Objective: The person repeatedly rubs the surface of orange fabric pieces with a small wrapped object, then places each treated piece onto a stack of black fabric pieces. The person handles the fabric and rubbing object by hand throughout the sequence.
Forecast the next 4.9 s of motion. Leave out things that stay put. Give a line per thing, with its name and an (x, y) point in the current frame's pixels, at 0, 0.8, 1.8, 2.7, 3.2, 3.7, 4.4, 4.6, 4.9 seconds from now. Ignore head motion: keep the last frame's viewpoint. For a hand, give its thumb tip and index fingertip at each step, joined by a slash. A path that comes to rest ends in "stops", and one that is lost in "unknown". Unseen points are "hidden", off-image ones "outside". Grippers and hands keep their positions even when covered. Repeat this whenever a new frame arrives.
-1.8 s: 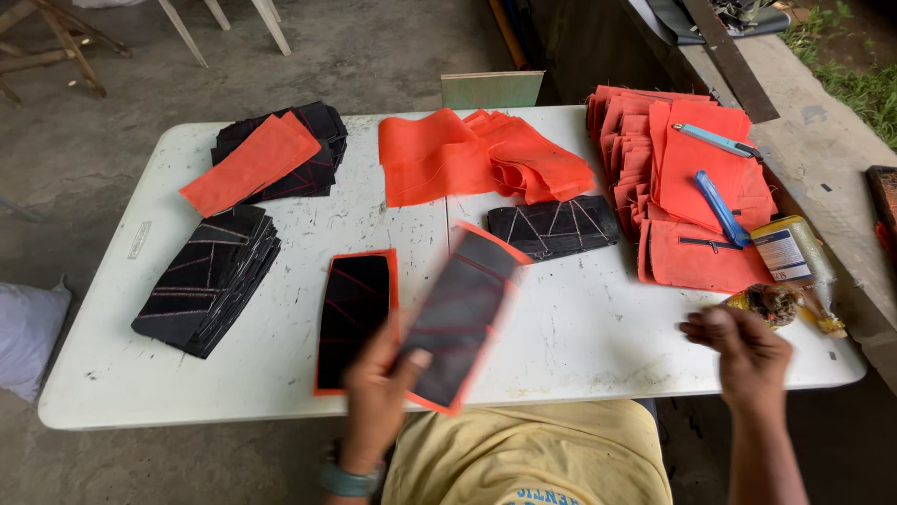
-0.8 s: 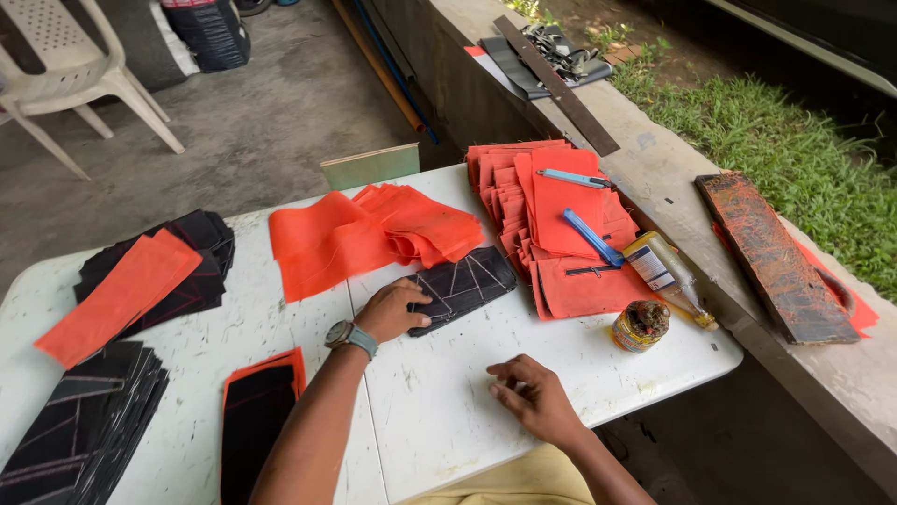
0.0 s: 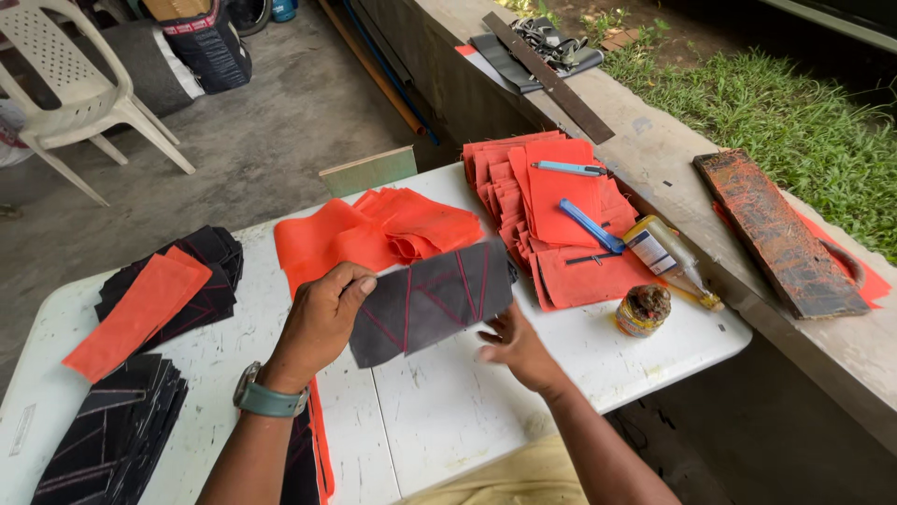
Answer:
black stitched fabric panel: (428, 302) (464, 396) (446, 394) stops
orange fabric sheet: (322, 244) (322, 244) (320, 295) (511, 319) (459, 337) (473, 379) (462, 381) stops
orange fabric sheet: hidden hidden (306, 302) (350, 297) (303, 273) stops
left hand: (369, 277)/(367, 281) (431, 470)/(433, 430) (322, 326)/(317, 325) (333, 323)/(342, 299) (412, 381)/(420, 348) (435, 433)/(432, 402) (420, 426)/(383, 392) (418, 429)/(378, 392) (419, 426)/(382, 384)
right hand: (476, 352)/(481, 282) (559, 371)/(527, 351) (409, 339)/(422, 264) (517, 323)/(512, 307) (505, 351)/(488, 319) (530, 351)/(520, 330) (520, 365)/(537, 340) stops

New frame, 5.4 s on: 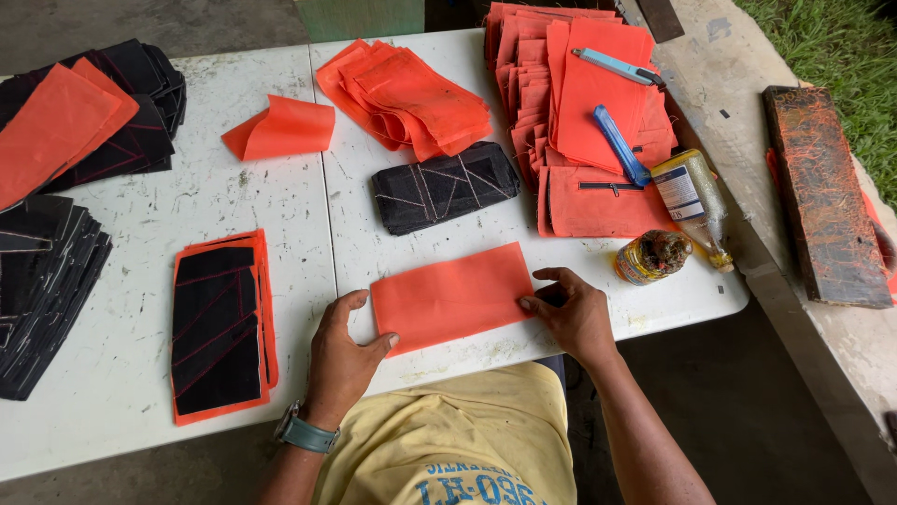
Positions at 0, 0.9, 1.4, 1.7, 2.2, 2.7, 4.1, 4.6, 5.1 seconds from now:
orange fabric sheet: (453, 297) (451, 305) (452, 306) (456, 312) (464, 322) (460, 318) (456, 309) (464, 301) (474, 304)
left hand: (395, 335)/(364, 292) (423, 372)/(433, 330) (383, 401)/(386, 351) (367, 364)/(366, 330) (436, 324)/(426, 305) (428, 288)/(415, 287) (428, 277)/(415, 264) (388, 283)/(373, 258) (398, 289)/(365, 265)
right hand: (522, 302)/(537, 277) (539, 362)/(494, 316) (561, 376)/(541, 311) (527, 319)/(520, 270) (483, 314)/(476, 291) (484, 286)/(485, 262) (481, 266)/(482, 236) (437, 325)/(420, 292) (409, 369)/(389, 332)

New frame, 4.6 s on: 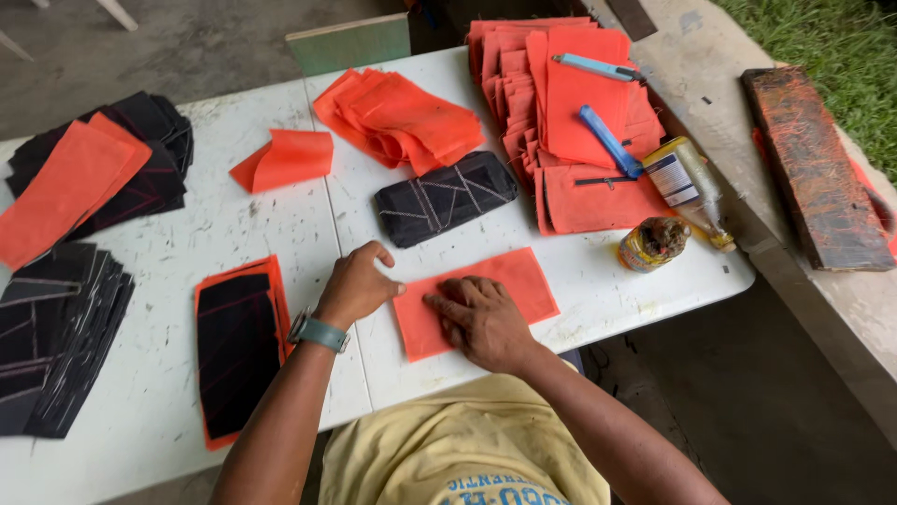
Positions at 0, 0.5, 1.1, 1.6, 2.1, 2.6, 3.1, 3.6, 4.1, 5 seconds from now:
orange fabric sheet: (474, 302) (484, 304) (459, 312) (461, 312) (459, 312) (460, 308) (461, 308) (482, 284) (476, 291) (479, 298)
small yellow jar with brown crusted top: (653, 243) (653, 243) (653, 243) (653, 243) (653, 243) (653, 243) (653, 243) (651, 251) (519, 278) (477, 315)
left hand: (400, 289)/(384, 267) (409, 295)/(377, 275) (491, 314)/(484, 306) (490, 328)/(517, 308) (523, 308)/(518, 278) (470, 329)/(450, 281) (443, 348)/(415, 282) (449, 315)/(451, 276) (427, 335)/(451, 296) (435, 334)/(451, 304)
right hand: (450, 324)/(431, 294) (427, 367)/(404, 335) (511, 256)/(517, 253) (521, 273)/(530, 256) (524, 248)/(525, 234) (488, 299)/(483, 267) (480, 328)/(487, 279) (631, 274)/(676, 229) (493, 300)/(511, 263) (491, 323)/(491, 282)

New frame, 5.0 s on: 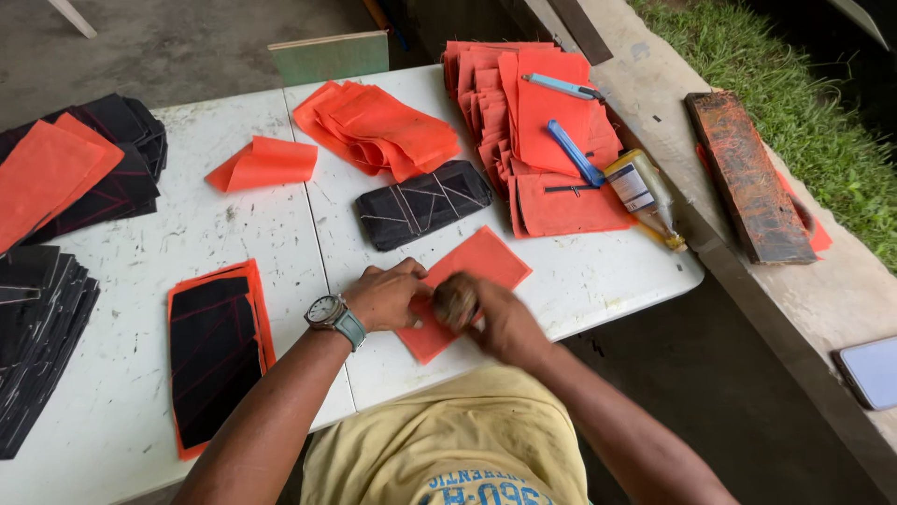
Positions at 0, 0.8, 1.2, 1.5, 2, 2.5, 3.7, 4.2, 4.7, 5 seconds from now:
orange fabric sheet: (455, 292) (445, 286) (417, 300) (415, 296) (413, 292) (413, 305) (437, 283) (434, 276) (435, 288) (436, 279)
small yellow jar with brown crusted top: (457, 302) (510, 240) (543, 313) (483, 265) (506, 290) (494, 256) (460, 264) (501, 241) (479, 254) (451, 259)
left hand: (414, 326)/(429, 297) (406, 311)/(442, 289) (433, 318)/(433, 279) (435, 322)/(442, 278) (436, 322)/(439, 273) (423, 334)/(445, 295) (398, 308)/(428, 278) (398, 311)/(435, 269) stops
right hand: (469, 311)/(469, 271) (499, 273)/(513, 228) (533, 346)/(549, 290) (485, 296)/(488, 247) (509, 325)/(512, 276) (492, 293)/(505, 245) (454, 292)/(465, 235) (493, 274)/(499, 230) (474, 273)/(485, 223) (445, 308)/(448, 257)

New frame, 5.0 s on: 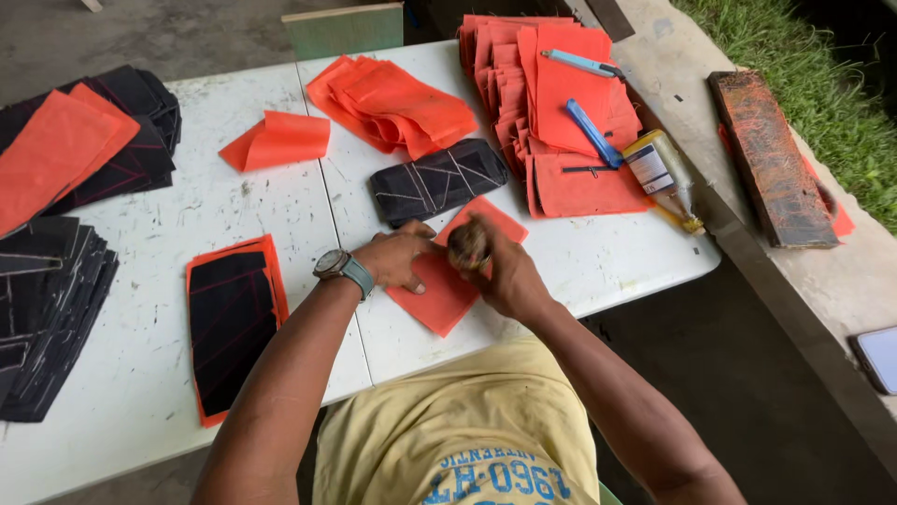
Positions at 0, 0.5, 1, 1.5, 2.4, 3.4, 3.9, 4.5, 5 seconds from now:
black stitched fabric panel: hidden hidden hidden hidden hidden (467, 287) (492, 271) (479, 392) (211, 333)
orange fabric sheet: (451, 268) (463, 265) (443, 278) (441, 281) (434, 277) (446, 289) (463, 276) (478, 358) (223, 326)
small yellow jar with brown crusted top: (469, 248) (445, 322) (492, 253) (502, 241) (522, 263) (619, 254) (604, 249) stops
left hand: (419, 300)/(447, 255) (417, 296)/(450, 255) (434, 293)/(435, 266) (450, 299)/(448, 253) (448, 309)/(457, 265) (432, 264)/(432, 235) (454, 263)/(453, 242) (450, 374)/(429, 321) (218, 344)/(181, 328)
right hand: (461, 297)/(466, 246) (462, 328)/(456, 285) (497, 274)/(512, 219) (495, 264)/(503, 209) (510, 296)/(528, 232) (595, 271)/(666, 208) (594, 281)/(658, 219) (507, 387)/(473, 349) (462, 279)/(460, 257)

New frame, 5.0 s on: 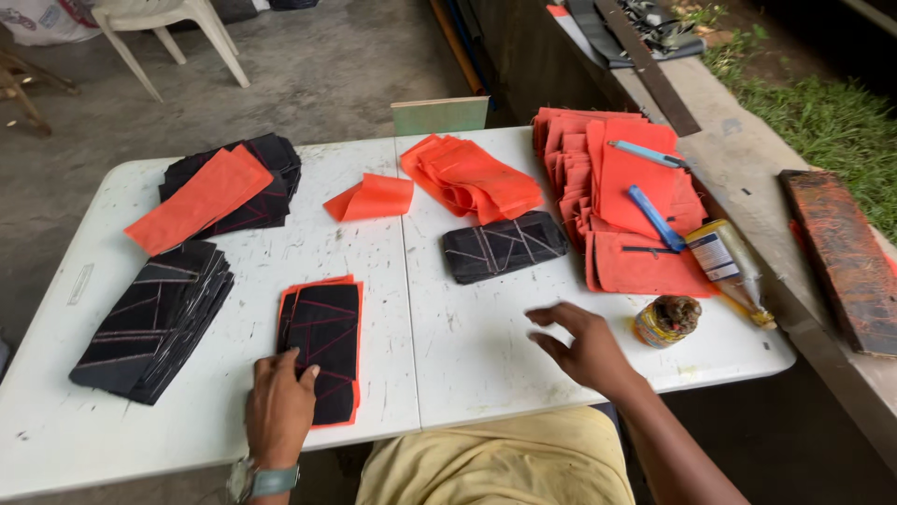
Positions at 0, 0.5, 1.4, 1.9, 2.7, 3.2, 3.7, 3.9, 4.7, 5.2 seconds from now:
orange fabric sheet: (370, 198) (370, 198) (370, 198) (370, 198) (402, 204) (478, 323) (484, 317) (504, 317) (507, 313) (516, 329)
black stitched fabric panel: (503, 245) (507, 249) (525, 209) (554, 241) (533, 320) (558, 340) (558, 340) (558, 340) (558, 340) hidden
left hand: (315, 365)/(289, 347) (439, 336)/(430, 310) (478, 306)/(475, 282) (481, 251)/(494, 245) (401, 219)/(392, 215) (449, 324)/(465, 303) (450, 352)/(455, 316) (438, 338)/(447, 314) (454, 333)/(448, 309) (459, 344)/(436, 287)
right hand: (531, 336)/(531, 316) (500, 283)/(498, 261) (564, 204)/(549, 213) (590, 226)/(566, 225) (517, 377)/(523, 336) (504, 312)/(481, 277) (548, 297)/(542, 297) (574, 322)/(571, 311) (587, 302)/(592, 285) (585, 350)/(602, 329)

